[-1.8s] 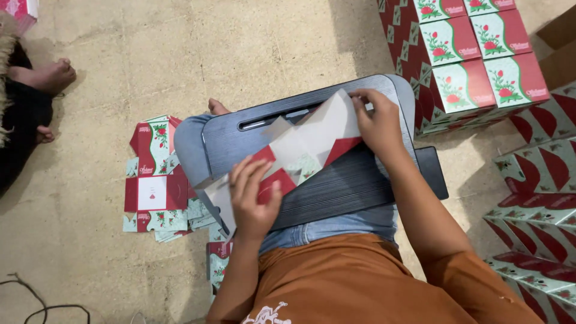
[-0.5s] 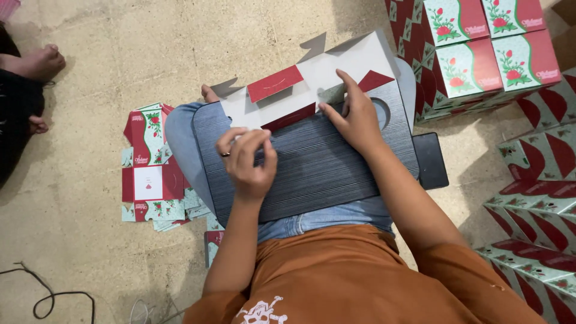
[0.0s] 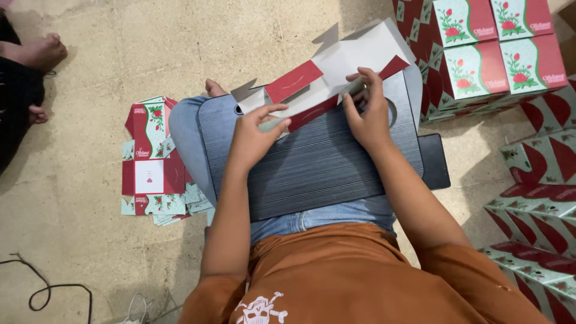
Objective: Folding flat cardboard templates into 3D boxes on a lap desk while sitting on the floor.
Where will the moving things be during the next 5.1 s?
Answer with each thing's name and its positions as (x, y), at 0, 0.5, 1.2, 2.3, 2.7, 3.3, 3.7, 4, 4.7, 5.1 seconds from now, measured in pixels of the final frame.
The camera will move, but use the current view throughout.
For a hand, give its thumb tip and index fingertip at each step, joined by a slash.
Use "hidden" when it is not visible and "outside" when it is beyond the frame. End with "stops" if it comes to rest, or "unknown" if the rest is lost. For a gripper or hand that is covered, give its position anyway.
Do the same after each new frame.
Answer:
red and mint floral cardboard box template: (320, 83) (327, 84) (328, 69) (322, 71) (330, 62) (324, 71) (315, 88) (293, 73) (288, 80) (261, 86)
left hand: (289, 124)/(289, 106) (288, 116)/(281, 91) (300, 128)/(296, 103) (284, 114)/(288, 104) (294, 102)/(304, 83) (276, 120)/(253, 93) (276, 113)/(261, 83) (292, 107)/(239, 80) (291, 112)/(249, 98) (251, 109)/(224, 102)
right hand: (347, 97)/(361, 69) (353, 92)/(363, 80) (333, 103)/(326, 79) (332, 101)/(320, 91) (332, 102)/(321, 94) (328, 112)/(330, 108) (325, 119)/(319, 98) (306, 124)/(312, 78) (317, 124)/(302, 92) (319, 118)/(306, 120)

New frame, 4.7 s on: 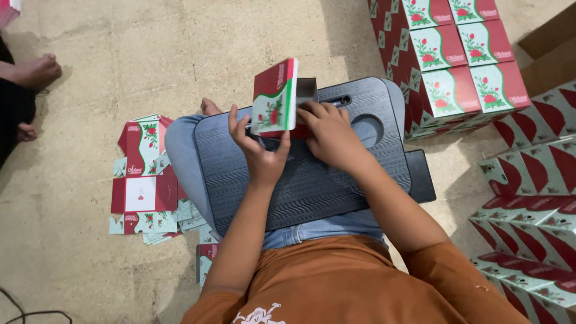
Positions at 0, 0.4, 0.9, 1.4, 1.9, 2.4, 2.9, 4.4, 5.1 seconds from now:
red and mint floral cardboard box template: (284, 101) (258, 106) (249, 111) (251, 110) (251, 106) (251, 104) (252, 103) (250, 111) (250, 109)
left hand: (287, 129)/(248, 116) (250, 127)/(224, 121) (218, 122)/(179, 127) (277, 148)/(290, 127) (285, 132)/(290, 119) (289, 125)/(296, 106) (271, 125)/(276, 121) (280, 135)/(284, 124) (278, 132)/(284, 119)
right hand: (311, 141)/(296, 111) (313, 135)/(301, 137) (296, 135)/(302, 130) (300, 133)/(304, 130) (308, 123)/(309, 117) (300, 126)/(301, 114) (305, 123)/(306, 122) stops

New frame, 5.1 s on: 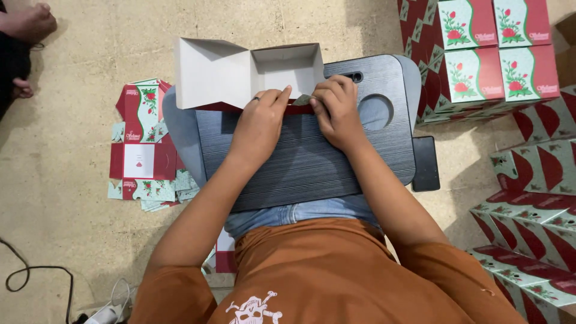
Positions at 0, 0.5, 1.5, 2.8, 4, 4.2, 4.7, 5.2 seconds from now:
red and mint floral cardboard box template: (252, 77) (247, 79) (255, 75) (302, 68) (289, 69) (280, 60) (277, 61) (284, 65)
left hand: (281, 105)/(289, 91) (266, 103)/(272, 92) (294, 110)/(305, 89) (268, 94)/(248, 47) (251, 85)/(248, 50) (247, 87)/(233, 49) (250, 89)/(237, 46) (254, 86)/(246, 42)
right hand: (310, 97)/(312, 98) (311, 96)/(313, 98) (306, 107)/(305, 98) (302, 81)/(303, 67) (284, 93)/(292, 68) (300, 91)/(305, 95) (288, 88)/(286, 89) (290, 87)/(290, 91)

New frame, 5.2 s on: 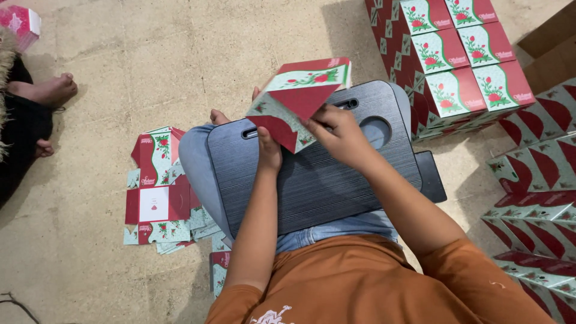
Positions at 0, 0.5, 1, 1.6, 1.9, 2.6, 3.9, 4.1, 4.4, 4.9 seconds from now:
red and mint floral cardboard box template: (294, 102) (315, 95) (305, 103) (298, 106) (296, 106) (292, 107) (292, 106) (293, 108) stops
left hand: (271, 122)/(259, 87) (286, 117)/(257, 91) (317, 148)/(263, 103) (314, 132)/(272, 117) (315, 131)/(268, 118) (316, 134)/(267, 122) (298, 118)/(272, 125) (312, 123)/(274, 126) (308, 123)/(274, 127) (306, 123)/(275, 129)
right hand: (301, 120)/(301, 123) (303, 117)/(307, 115) (302, 110)/(304, 111) (328, 95)/(322, 104) (313, 108)/(317, 106) (307, 105)/(310, 104) (283, 118)/(295, 117) (302, 112)/(312, 119) (292, 114)/(306, 121) (288, 118)/(299, 119)

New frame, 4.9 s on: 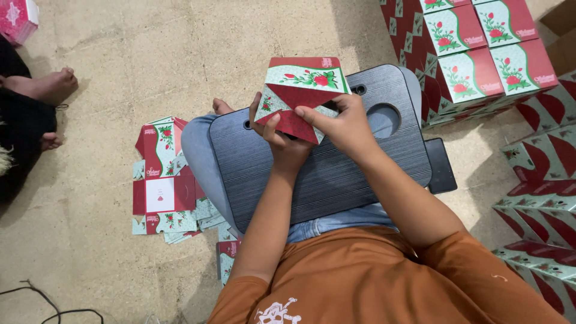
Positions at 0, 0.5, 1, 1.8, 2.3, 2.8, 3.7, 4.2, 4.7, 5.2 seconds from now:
red and mint floral cardboard box template: (300, 97) (327, 102) (335, 122) (294, 78) (302, 76) (309, 79) (317, 85) (299, 99) (292, 113) (328, 69)
left hand: (311, 112)/(277, 118) (308, 159)/(270, 91) (258, 109)/(291, 78) (320, 130)/(251, 87) (313, 125)/(260, 86) (336, 137)/(270, 85) (305, 136)/(315, 121) (303, 151)/(318, 128) (314, 152)/(313, 139) (331, 106)/(331, 88)
right hand: (291, 107)/(303, 108) (371, 96)/(376, 78) (380, 92)/(378, 69) (321, 97)/(325, 59) (335, 89)/(344, 72) (321, 128)/(335, 77) (344, 94)/(372, 49) (329, 126)/(333, 102) (315, 142)/(325, 129) (340, 76)/(359, 58)

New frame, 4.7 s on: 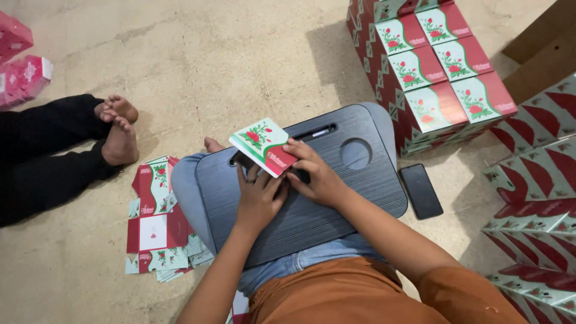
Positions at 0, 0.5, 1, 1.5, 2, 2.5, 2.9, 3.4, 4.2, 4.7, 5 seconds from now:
red and mint floral cardboard box template: (264, 150) (293, 111) (291, 115) (290, 114) (286, 111) (284, 115) (281, 114) (291, 120) (282, 132) (274, 127) (273, 127)
left hand: (288, 185)/(286, 173) (299, 143)/(294, 128) (291, 163)/(222, 122) (304, 162)/(254, 116) (289, 152)/(241, 120) (290, 153)/(251, 121) (299, 156)/(255, 123) (308, 156)/(258, 123) (302, 159)/(256, 121) (306, 158)/(256, 134) (304, 157)/(251, 131)
right hand: (285, 177)/(291, 165) (304, 116)/(322, 99) (335, 83)/(320, 107) (319, 108)/(299, 112) (329, 113)/(332, 101) (310, 115)/(324, 87) (307, 121)/(318, 90) (330, 119)/(312, 105) (314, 133)/(303, 120) (315, 129)/(307, 120) (316, 130)/(308, 125)

